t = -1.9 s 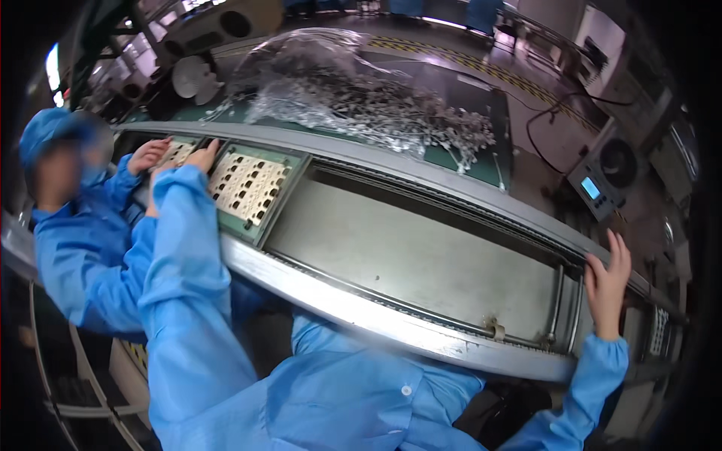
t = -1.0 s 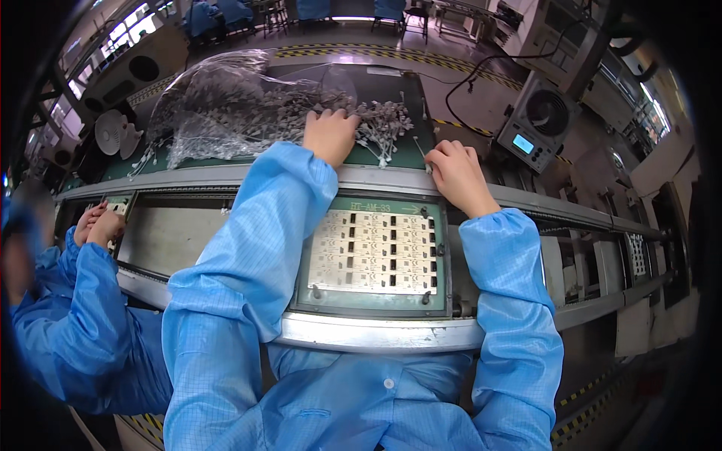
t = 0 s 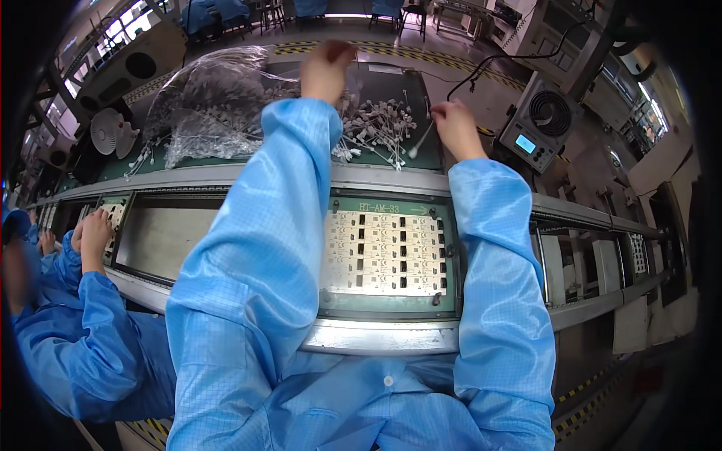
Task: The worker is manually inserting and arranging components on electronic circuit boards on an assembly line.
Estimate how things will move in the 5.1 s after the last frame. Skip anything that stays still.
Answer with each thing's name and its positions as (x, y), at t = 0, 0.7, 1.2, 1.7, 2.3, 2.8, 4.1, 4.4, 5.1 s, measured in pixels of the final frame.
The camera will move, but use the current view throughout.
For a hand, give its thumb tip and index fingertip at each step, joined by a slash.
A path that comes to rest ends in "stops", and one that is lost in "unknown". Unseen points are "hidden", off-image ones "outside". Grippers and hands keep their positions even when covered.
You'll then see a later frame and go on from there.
short wire with white connectors: (352, 65) (327, 186) (326, 190) stops
short wire with white connectors: (422, 138) (403, 153) (394, 177) (395, 184) (384, 186) (373, 188) stops
short wire with white connectors: hidden hidden hidden hidden (373, 151) (374, 107) (328, 191) (332, 191) (336, 189)
left hand: (346, 50)/(342, 47) (318, 214)/(322, 208) (319, 221)/(322, 219) (319, 231)/(322, 225) (353, 142)/(360, 138) (370, 112)/(369, 108) (330, 222)/(330, 215) stops
right hand: (429, 113)/(427, 111) (429, 165)/(424, 153) (416, 193)/(416, 183) (408, 207)/(411, 203) (401, 211)/(400, 208) (381, 215)/(384, 214) (383, 219)/(385, 219) (385, 220)/(387, 219) (387, 218)/(390, 215)

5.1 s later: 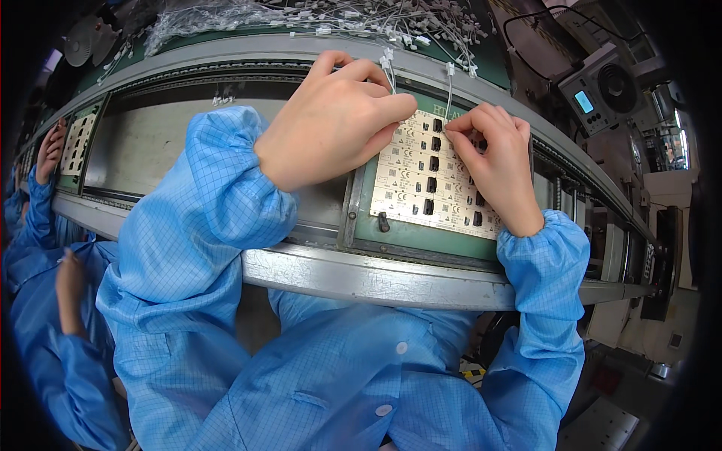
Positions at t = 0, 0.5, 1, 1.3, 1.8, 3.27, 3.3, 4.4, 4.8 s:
short wire with white connectors: (390, 83) (394, 82) (393, 86) (377, 82) (382, 90) (386, 100) stops
short wire with white connectors: hidden hidden (445, 53) (448, 45) hidden (539, 96) (538, 93) (488, 120) (490, 113)
left hand: (391, 125)/(397, 116) (392, 129)/(398, 121) (386, 137)/(389, 131) (383, 137)/(388, 132) (369, 125)/(369, 124) (337, 25)/(351, 13) (331, 24)/(345, 13) (273, 44)/(287, 31) (287, 47)/(291, 38)
right hand: (454, 134)/(458, 132) (478, 156)/(453, 137) (468, 69)/(471, 67) (467, 56)/(471, 52) (522, 24)/(516, 27) (546, 130)/(538, 117) (544, 129)/(537, 117) (499, 152)/(500, 145) (492, 149)/(495, 144)

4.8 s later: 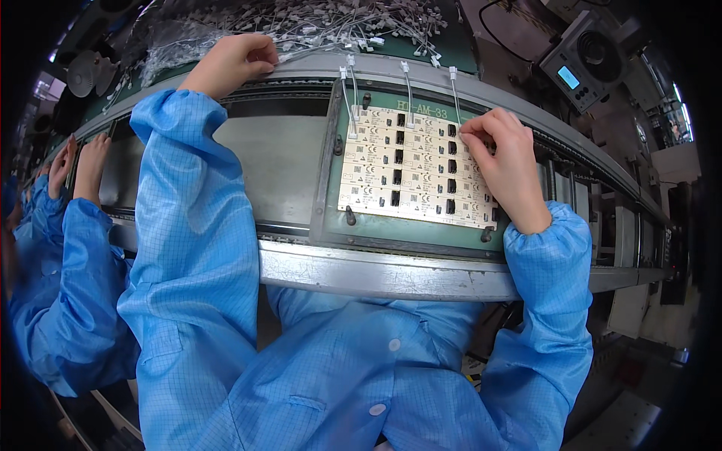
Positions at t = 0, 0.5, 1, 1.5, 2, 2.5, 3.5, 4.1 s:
short wire with white connectors: (299, 54) (309, 1) (336, 39) (371, 86) (373, 94) (372, 112) (350, 117) (350, 114)
short wire with white connectors: hidden hidden hidden hidden hidden (432, 53) hidden (498, 56)
left hand: (266, 68)/(269, 58) (253, 8)/(263, 1) (292, 30)/(305, 24) (350, 87)/(359, 79) (350, 115)/(350, 109) (349, 158)/(356, 151) (339, 158)/(341, 154) (341, 159)/(343, 154)
right hand: (469, 136)/(471, 131) (469, 137)/(471, 134) (472, 139)/(472, 134) (470, 141)/(471, 138) (479, 150)/(473, 143) (447, 57)/(450, 53) (500, 8)/(506, 4) (519, 61)/(526, 60)

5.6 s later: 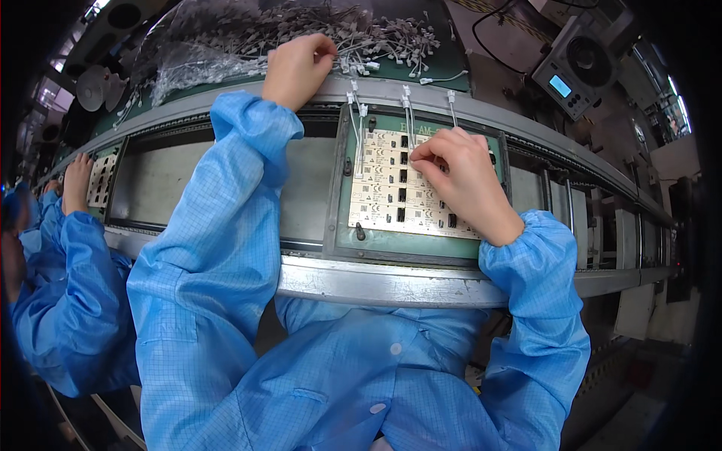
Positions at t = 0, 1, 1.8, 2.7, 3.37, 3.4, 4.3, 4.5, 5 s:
short wire with white connectors: (350, 51) (352, 57) (351, 59) (353, 152) stops
short wire with white connectors: (444, 79) (444, 79) (442, 82) (464, 104) (462, 132) stops
left hand: (331, 59)/(332, 53) (332, 68)/(338, 57) (344, 77)/(349, 72) (346, 193)/(346, 188) (344, 193)/(346, 187) (344, 193)/(346, 187) (306, 47)/(303, 41) (314, 45)/(319, 41) (311, 46)/(322, 46)
right hand: (419, 163)/(420, 161) (470, 96)/(463, 89) (467, 75)/(464, 68) (477, 115)/(476, 108) (471, 164)/(473, 160) (472, 165)/(474, 160) (464, 171)/(467, 168) stops

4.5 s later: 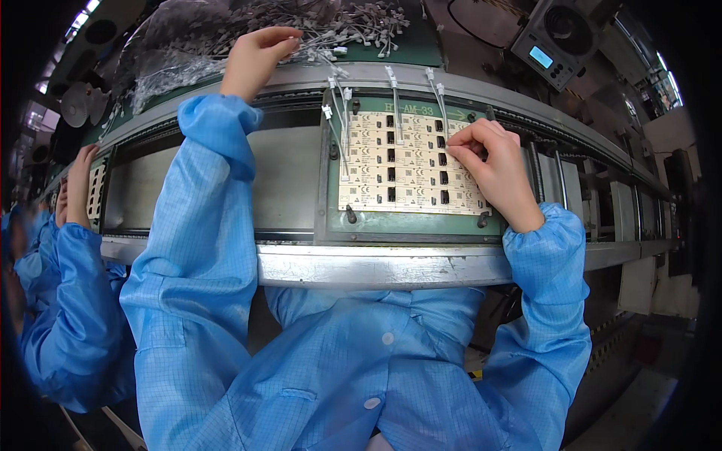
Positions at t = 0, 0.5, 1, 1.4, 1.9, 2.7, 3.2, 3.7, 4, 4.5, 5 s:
short wire with white connectors: (318, 47) (316, 43) (341, 120) (344, 130) (350, 141) (346, 152) (352, 155) (352, 155) (353, 156) (353, 160) (350, 162)
short wire with white connectors: hidden hidden hidden hidden (394, 38) (426, 49) (434, 71) (439, 66) (438, 66) (430, 73) (454, 69)
left hand: (293, 36)/(298, 32) (290, 37)/(301, 36) (334, 144)/(335, 129) (360, 181)/(354, 171) (362, 191)/(365, 179) (338, 198)/(340, 191) (336, 196)/(338, 191) (335, 198)/(342, 193) (334, 194)/(344, 189) (332, 193)/(337, 189) (347, 176)/(345, 170)
right hand: (455, 148)/(459, 144) (458, 148)/(461, 146) (456, 121)/(455, 119) (388, 60)/(395, 56) (413, 43)/(412, 38) (467, 58)/(464, 50) (461, 66)/(459, 58) (462, 64)/(464, 53) (459, 68)/(462, 59) (458, 70)/(461, 64) (475, 69)/(478, 65)

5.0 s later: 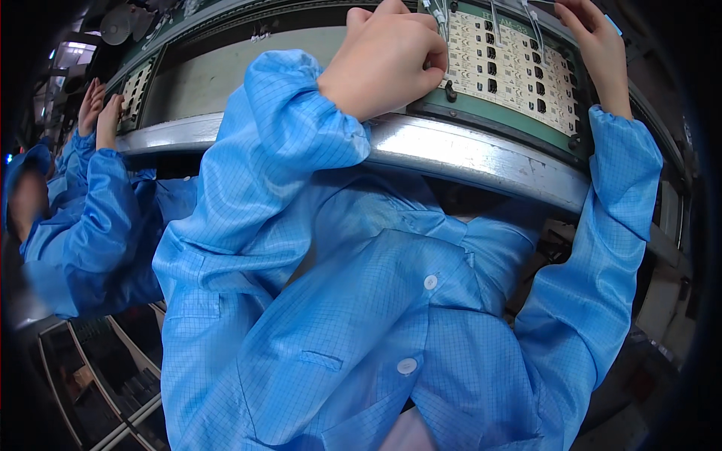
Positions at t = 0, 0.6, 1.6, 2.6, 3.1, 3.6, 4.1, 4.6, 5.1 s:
short wire with white connectors: (541, 3) (560, 10) (487, 24) (496, 31) stops
short wire with white connectors: hidden hidden outside outside outside (507, 27) (506, 43) (511, 48) (498, 51)
short wire with white connectors: hidden hidden hidden hidden hidden outside outside (586, 37) (544, 35)
left hand: (436, 64)/(433, 60) (414, 47)/(433, 49) outside outside outside (489, 60)/(501, 52) (486, 85)/(493, 78) (479, 90)/(483, 84) outside
right hand: (561, 11)/(563, 9) (578, 27)/(579, 19) (507, 67)/(507, 65) (610, 106)/(602, 107) (602, 108)/(577, 115) outside unknown

